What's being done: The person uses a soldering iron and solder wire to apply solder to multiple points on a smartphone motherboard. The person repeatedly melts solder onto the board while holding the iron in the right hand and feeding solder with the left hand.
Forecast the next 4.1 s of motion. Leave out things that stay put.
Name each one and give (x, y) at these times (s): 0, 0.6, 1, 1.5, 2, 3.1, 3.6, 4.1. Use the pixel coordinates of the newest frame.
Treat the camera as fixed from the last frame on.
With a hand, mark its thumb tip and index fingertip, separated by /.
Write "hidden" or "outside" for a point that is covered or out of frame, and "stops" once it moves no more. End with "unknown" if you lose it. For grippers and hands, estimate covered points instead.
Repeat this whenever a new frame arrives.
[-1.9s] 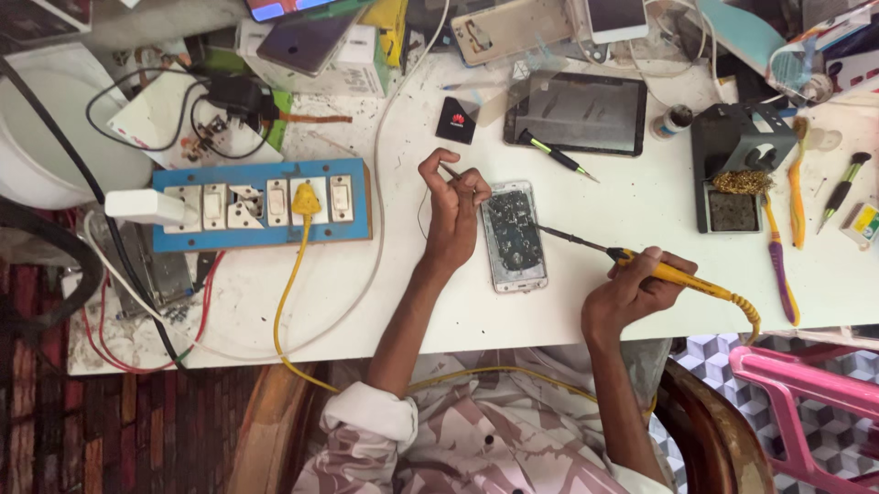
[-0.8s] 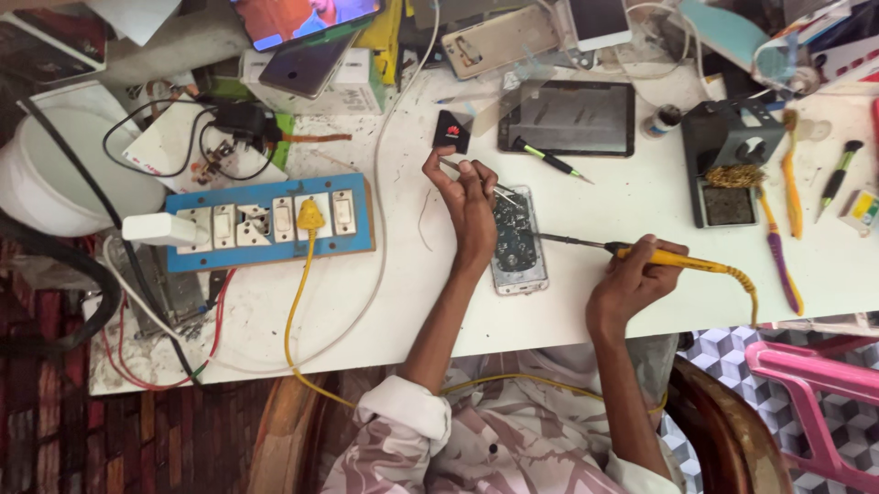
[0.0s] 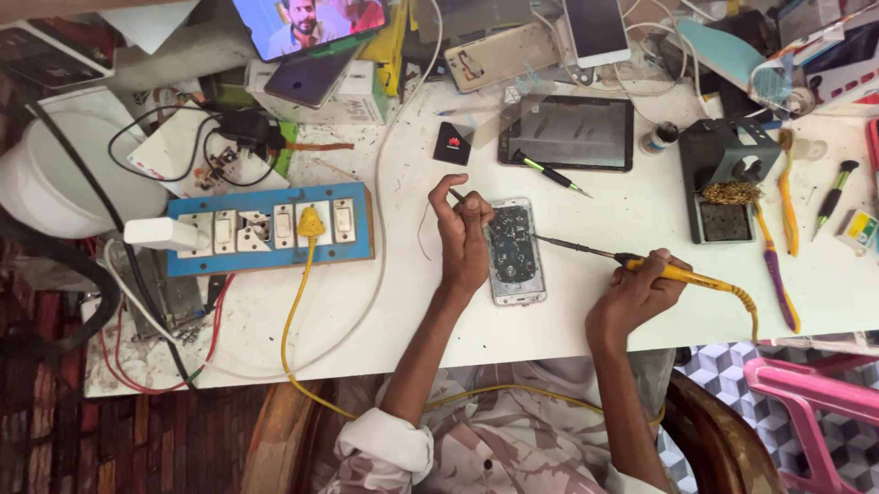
thin metal tweezers: (474, 209) (472, 205) (469, 205) (455, 199) (485, 191) (473, 210) stops
left hand: (472, 197)/(468, 180) (471, 196)/(463, 175) (471, 201)/(464, 182) (442, 179)/(428, 164) (474, 169)/(468, 156) (477, 204)/(471, 188) (481, 204)/(470, 190) (472, 203)/(463, 186)
right hand: (667, 253)/(653, 258) (653, 246)/(644, 251) stops

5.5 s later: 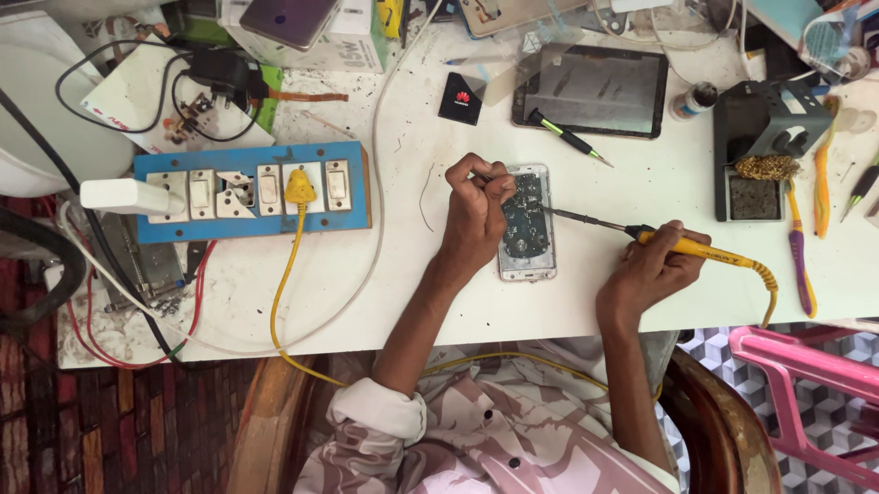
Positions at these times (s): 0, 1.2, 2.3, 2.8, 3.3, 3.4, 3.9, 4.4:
left hand: (497, 179)/(487, 169) (494, 169)/(477, 162) (484, 171)/(470, 168) stops
right hand: (681, 223)/(664, 238) (668, 213)/(655, 223) (691, 230)/(664, 241) (673, 237)/(660, 250) (660, 230)/(647, 242) (657, 229)/(647, 241) (658, 229)/(648, 242) (672, 235)/(657, 247)

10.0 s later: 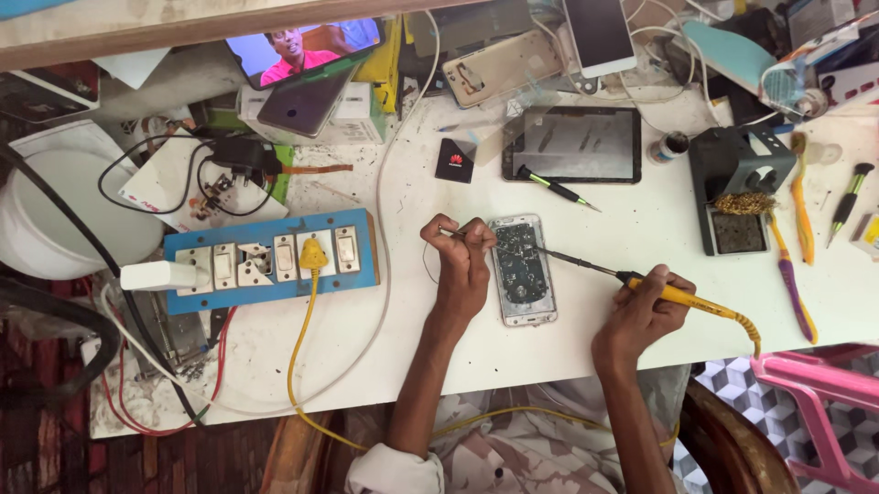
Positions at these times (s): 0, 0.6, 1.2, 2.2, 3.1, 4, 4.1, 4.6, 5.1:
right hand: (666, 268)/(654, 282) (667, 271)/(653, 281) (665, 270)/(651, 282) (663, 262)/(649, 278) (659, 263)/(649, 273) (661, 257)/(649, 273) (659, 259)/(648, 271) stops

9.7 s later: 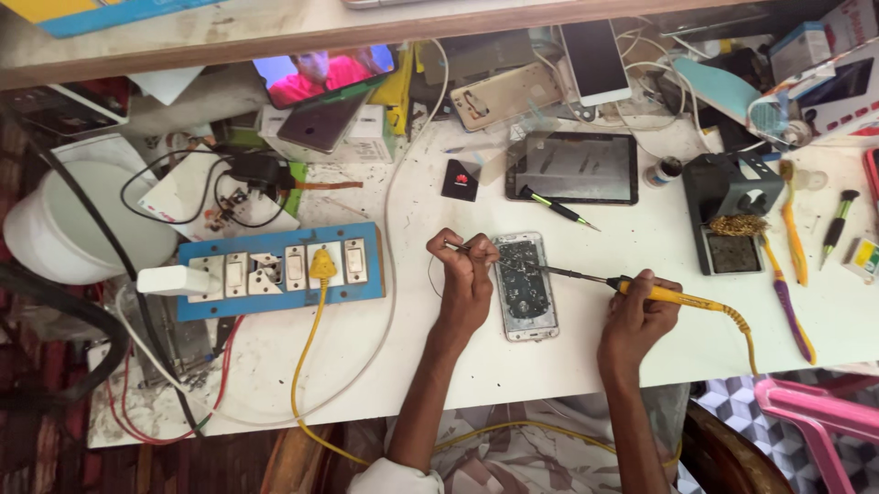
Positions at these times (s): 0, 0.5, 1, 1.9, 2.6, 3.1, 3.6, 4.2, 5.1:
yellow soldering iron: (641, 290) (640, 289) (641, 288) (651, 294) (642, 285) (629, 310) (630, 309) (638, 299) (648, 307)
right hand: (648, 272)/(642, 287) (644, 272)/(638, 285) (643, 269)/(635, 283) (657, 274)/(645, 288) (645, 266)/(635, 277) (627, 291)/(625, 302) (623, 288)/(622, 299) (642, 279)/(637, 294) (654, 287)/(644, 299)

